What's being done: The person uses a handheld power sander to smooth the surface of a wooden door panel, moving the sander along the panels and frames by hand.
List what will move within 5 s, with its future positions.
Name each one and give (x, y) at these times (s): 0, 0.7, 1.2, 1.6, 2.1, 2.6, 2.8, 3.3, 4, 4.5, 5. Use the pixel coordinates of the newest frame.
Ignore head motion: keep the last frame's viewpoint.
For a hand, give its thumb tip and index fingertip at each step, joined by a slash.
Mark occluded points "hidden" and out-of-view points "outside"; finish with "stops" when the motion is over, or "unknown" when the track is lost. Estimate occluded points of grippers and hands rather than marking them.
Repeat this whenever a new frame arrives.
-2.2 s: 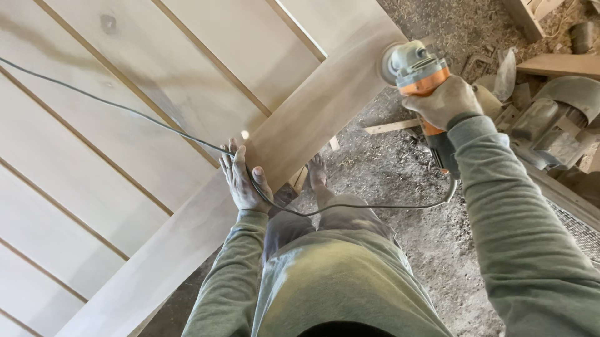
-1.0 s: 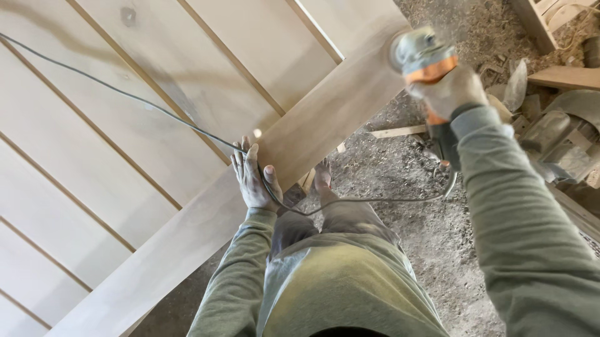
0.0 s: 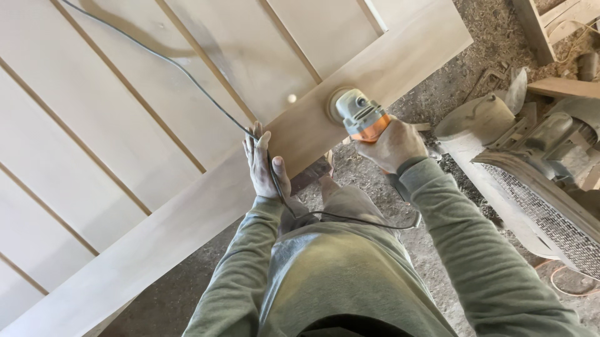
orange and grey corded power sander: (371, 127) (332, 163) (428, 92) (474, 65) (467, 91) (355, 161) (311, 190) (266, 183) (424, 62) (334, 127) (239, 189)
left hand: (278, 156)/(268, 132) (253, 181)/(237, 160) (303, 142)/(280, 121) (311, 137)/(289, 116) (308, 139)/(287, 117) (239, 198)/(222, 175) (205, 218)/(191, 195) (192, 222)/(174, 203) (255, 177)/(236, 155) (190, 216)/(171, 198) (91, 276)/(88, 253)
right hand: (359, 147)/(376, 130) (331, 179)/(343, 160) (418, 116)/(437, 95) (459, 86)/(478, 73) (448, 102)/(467, 95) (343, 177)/(358, 159) (304, 208)/(317, 188) (268, 203)/(281, 179) (403, 78)/(425, 74) (321, 144)/(343, 133) (229, 209)/(242, 191)

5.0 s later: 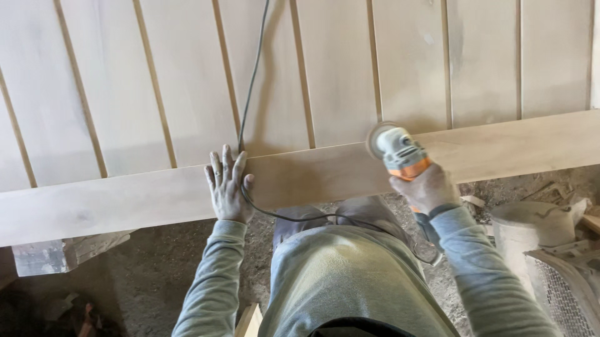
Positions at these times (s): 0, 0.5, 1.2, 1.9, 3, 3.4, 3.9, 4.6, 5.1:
orange and grey corded power sander: (411, 168) (342, 179) (360, 84) (216, 121) (223, 146) (259, 141) (260, 80) outside outside
left hand: (251, 173)/(243, 152) (125, 190)/(119, 188) (29, 259)/(32, 264) (105, 188)/(85, 184) (103, 187)/(89, 188) (108, 185)/(88, 184) (117, 178)/(100, 175) (125, 166)/(109, 156) (125, 166)/(108, 156)
right hand: (392, 181)/(406, 172) (327, 200)/(331, 177) (354, 102)/(347, 84) (215, 142)/(214, 112) (222, 165)/(222, 139) (256, 160)/(257, 132) (257, 103)/(259, 72) outside outside

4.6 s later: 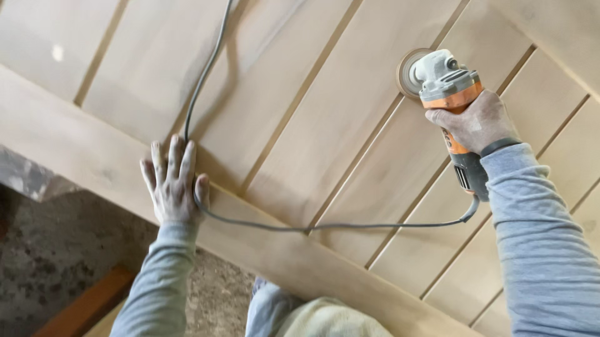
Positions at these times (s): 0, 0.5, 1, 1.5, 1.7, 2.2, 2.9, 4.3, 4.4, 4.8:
orange and grey corded power sander: (454, 105) (445, 10) (451, 9) (473, 56) (455, 78) (393, 155) (334, 223) (327, 220) (340, 224) (364, 226)
left hand: (204, 173)/(190, 141) (205, 175)/(190, 143) (203, 177)/(191, 145) (199, 178)/(191, 147) (196, 177)/(192, 147) (187, 181)/(190, 150) (188, 179)/(191, 147) (194, 178)/(194, 148) (194, 178)/(194, 148) (209, 197)/(213, 160)
right hand: (431, 116)/(449, 107) (422, 21)/(443, 18) (431, 24)/(450, 18) (449, 67)/(466, 63) (432, 92)/(450, 88) (374, 170)/(391, 149) (326, 244)/(346, 218) (327, 241)/(339, 209) (336, 241)/(347, 211) (367, 241)/(369, 211)

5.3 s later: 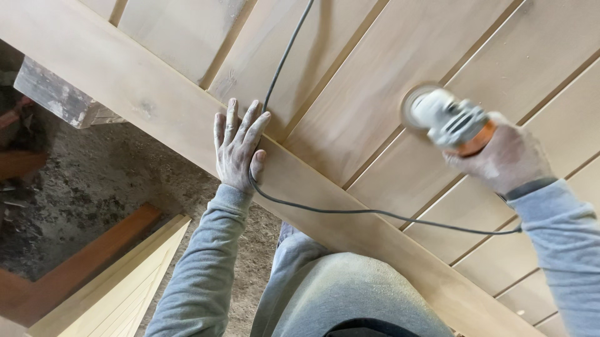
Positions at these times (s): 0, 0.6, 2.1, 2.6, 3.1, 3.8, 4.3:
orange and grey corded power sander: (472, 137) (400, 144) (393, 140) (478, 48) (350, 145) outside outside
left hand: (265, 148)/(266, 110) (264, 145)/(264, 110) (263, 143)/(263, 106) (264, 142)/(262, 105) (263, 136)/(258, 100) (276, 145)/(274, 108) (277, 142)/(274, 106)
right hand: (444, 160)/(467, 131) (389, 163)/(406, 130) (382, 161)/(406, 130) (443, 71)/(471, 54) (353, 163)/(371, 130) outside outside

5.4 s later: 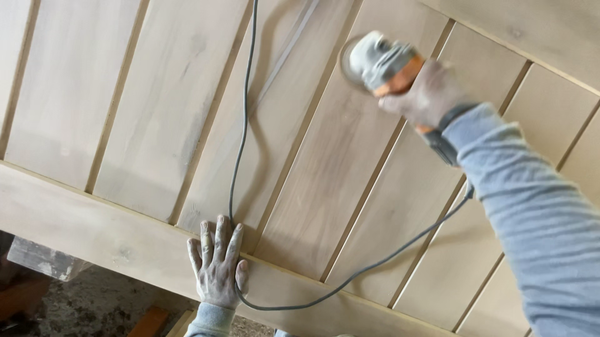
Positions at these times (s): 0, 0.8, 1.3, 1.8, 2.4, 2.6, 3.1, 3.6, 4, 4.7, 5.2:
orange and grey corded power sander: (402, 80) (454, 57) (438, 105) (386, 192) (443, 83) (449, 57) (416, 82) (366, 167) (394, 120) (414, 45) (363, 151)
right hand: (381, 106)/(404, 86) (435, 75)/(465, 60) (422, 129)/(443, 113) (379, 214)/(395, 186) (423, 108)/(445, 82) (428, 77)/(460, 57) (401, 108)/(424, 88) (363, 193)/(378, 161) (385, 151)/(399, 114) (397, 70)/(424, 39) (363, 174)/(380, 139)

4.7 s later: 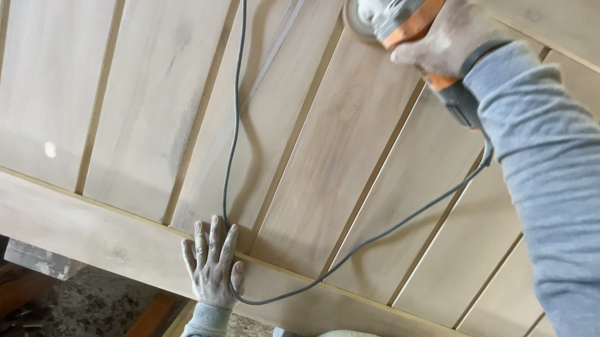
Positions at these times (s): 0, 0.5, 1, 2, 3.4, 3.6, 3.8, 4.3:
orange and grey corded power sander: (418, 30) (361, 148) (433, 42) (375, 107) (462, 46) (455, 68) (438, 91) (372, 181)
right hand: (399, 59)/(430, 23) (360, 172)/(380, 135) (414, 74)/(451, 34) (361, 137)/(378, 106) (435, 65)/(469, 47) (434, 90)/(461, 76) (417, 116)/(441, 99) (367, 205)/(385, 172)

